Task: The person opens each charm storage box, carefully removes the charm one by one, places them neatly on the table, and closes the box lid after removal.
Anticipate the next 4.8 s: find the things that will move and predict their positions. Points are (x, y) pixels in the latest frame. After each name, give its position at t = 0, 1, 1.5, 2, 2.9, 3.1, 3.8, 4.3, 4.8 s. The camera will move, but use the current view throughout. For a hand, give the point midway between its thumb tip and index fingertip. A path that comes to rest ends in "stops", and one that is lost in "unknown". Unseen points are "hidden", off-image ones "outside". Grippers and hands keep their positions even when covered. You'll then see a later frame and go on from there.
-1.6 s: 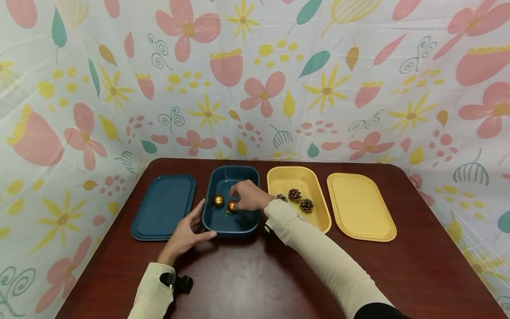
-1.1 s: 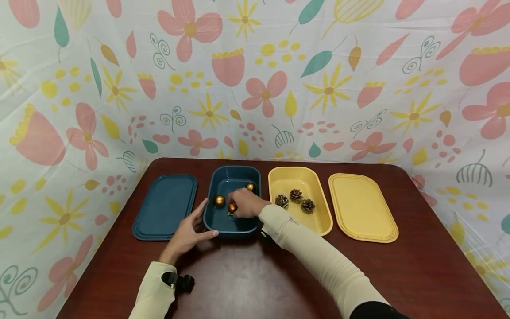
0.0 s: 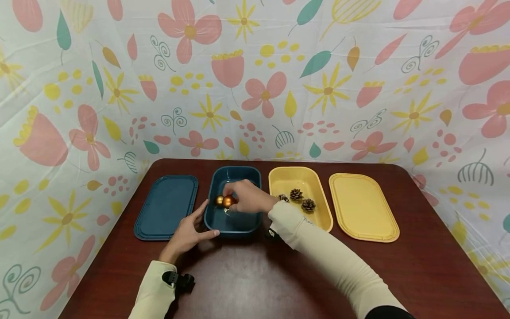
copper ball ornament: (228, 202) (224, 237) (222, 253) (221, 255) (219, 255) stops
right hand: (234, 204) (229, 239) (227, 253) (229, 255) (229, 251) stops

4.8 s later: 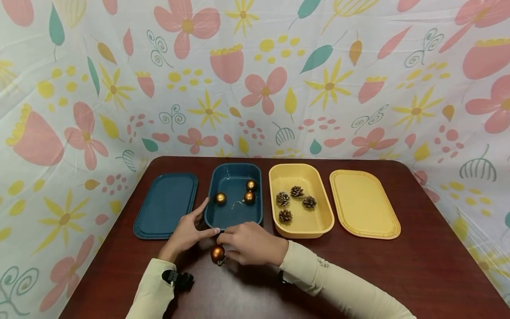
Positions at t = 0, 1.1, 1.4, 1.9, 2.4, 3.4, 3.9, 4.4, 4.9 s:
copper ball ornament: (221, 198) (221, 198) (221, 198) (220, 197) (219, 198) (219, 194) (218, 195) (225, 197) (234, 197)
right hand: (229, 250) (223, 191) (225, 190) (227, 193) (227, 195) (225, 192) (224, 195) (230, 201) (238, 199)

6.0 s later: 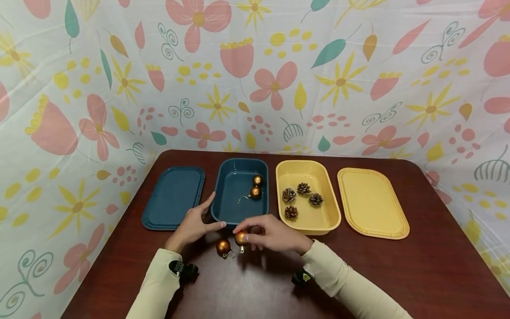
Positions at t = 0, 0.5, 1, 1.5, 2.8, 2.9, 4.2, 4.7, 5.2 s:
right hand: (245, 235) (248, 245) (246, 247) (244, 247) (247, 245) (248, 245) (250, 203) (255, 192) (258, 190)

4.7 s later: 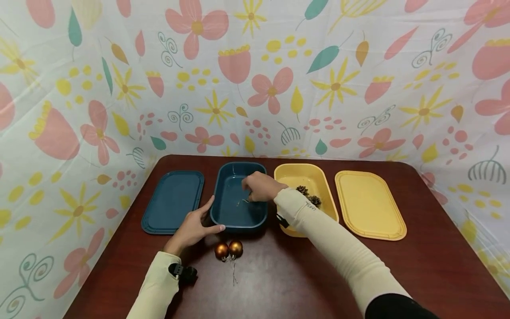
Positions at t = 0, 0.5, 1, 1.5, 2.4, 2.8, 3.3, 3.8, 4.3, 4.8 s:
copper ball ornament: hidden hidden (252, 197) (252, 196) (250, 193) (249, 191) (247, 193) (245, 198) (248, 206) (250, 225)
right hand: (253, 195) (256, 192) (260, 196) (260, 196) (257, 194) (257, 193) (254, 195) (249, 200) (251, 207) (255, 227)

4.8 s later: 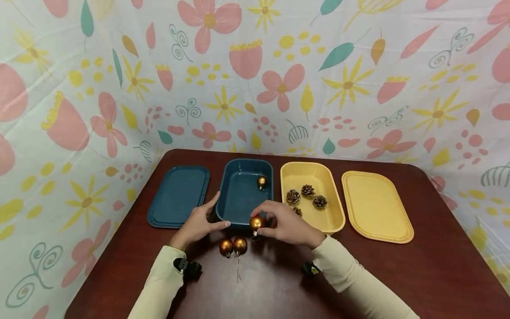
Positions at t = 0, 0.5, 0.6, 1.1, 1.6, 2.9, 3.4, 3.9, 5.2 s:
copper ball ornament: (257, 223) (256, 239) (256, 243) (254, 247) stops
right hand: (262, 225) (261, 240) (261, 243) (261, 248) (261, 247) (264, 247) (262, 232) (261, 187) (265, 176)

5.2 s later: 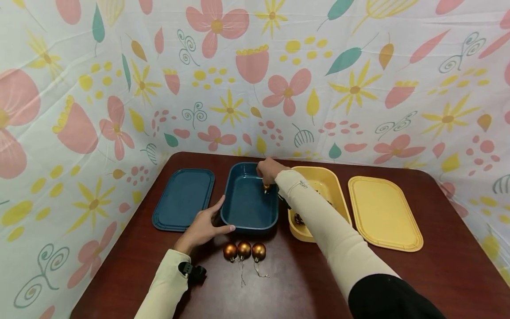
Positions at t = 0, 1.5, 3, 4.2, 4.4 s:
copper ball ornament: (267, 185) (266, 185) (250, 179) (268, 226) (271, 233)
right hand: (270, 179) (271, 183) (257, 179) (273, 228) (277, 235)

